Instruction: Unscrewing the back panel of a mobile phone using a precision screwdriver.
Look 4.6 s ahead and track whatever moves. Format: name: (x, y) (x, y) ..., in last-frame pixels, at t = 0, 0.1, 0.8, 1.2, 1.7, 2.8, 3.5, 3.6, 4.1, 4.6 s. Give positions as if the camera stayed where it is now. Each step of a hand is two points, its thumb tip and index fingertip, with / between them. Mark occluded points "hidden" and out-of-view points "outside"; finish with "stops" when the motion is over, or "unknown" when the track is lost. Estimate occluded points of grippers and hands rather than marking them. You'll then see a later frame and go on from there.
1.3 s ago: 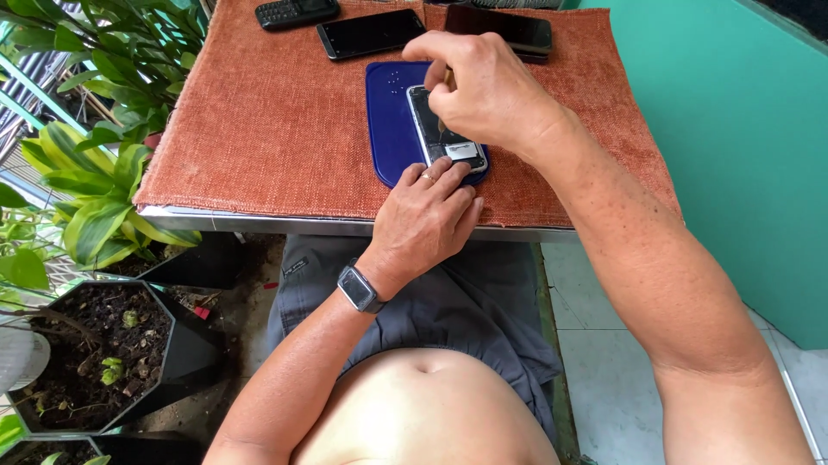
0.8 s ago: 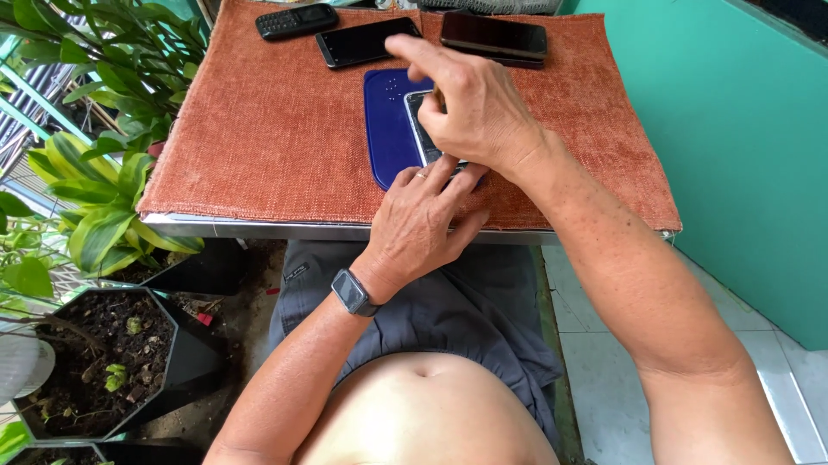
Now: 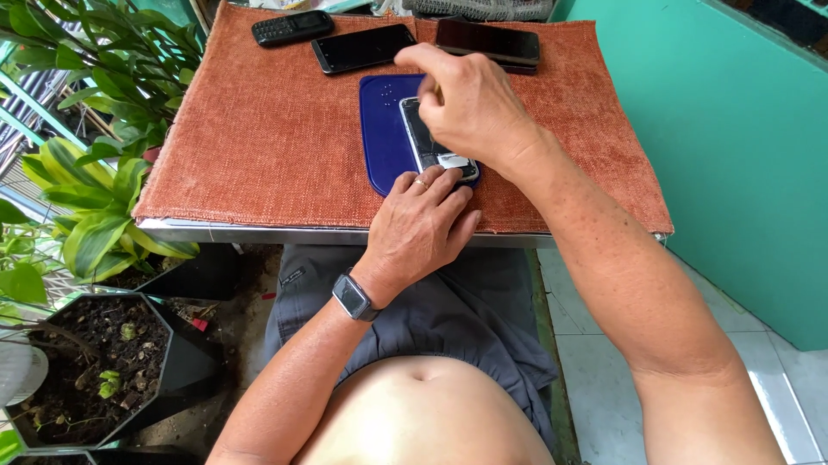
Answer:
right hand: (437, 92)/(403, 61) (437, 101)/(399, 64) (437, 100)/(393, 67) (434, 102)/(384, 75) (432, 101)/(385, 76) (435, 99)/(397, 78) (434, 95)/(429, 81) (447, 100)/(435, 93) (434, 103)/(395, 72) (424, 86)/(415, 73)

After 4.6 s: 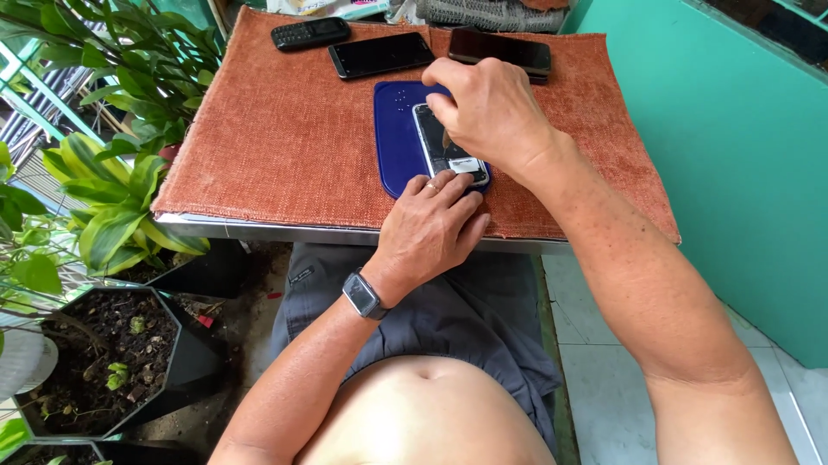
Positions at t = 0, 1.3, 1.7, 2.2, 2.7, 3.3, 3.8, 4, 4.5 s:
left hand: (487, 210)/(475, 201) (487, 209)/(475, 200) (487, 208)/(475, 201) (486, 209)/(475, 201) (487, 210)/(476, 201) (488, 209)/(476, 203) (487, 211)/(482, 194) (495, 222)/(485, 174) (491, 219)/(478, 198)
right hand: (438, 93)/(429, 80) (445, 96)/(419, 79) (441, 97)/(425, 81) (442, 96)/(434, 80) (450, 104)/(411, 79) (447, 90)/(447, 84) (439, 98)/(428, 83) (442, 97)/(423, 72) (444, 114)/(403, 81)

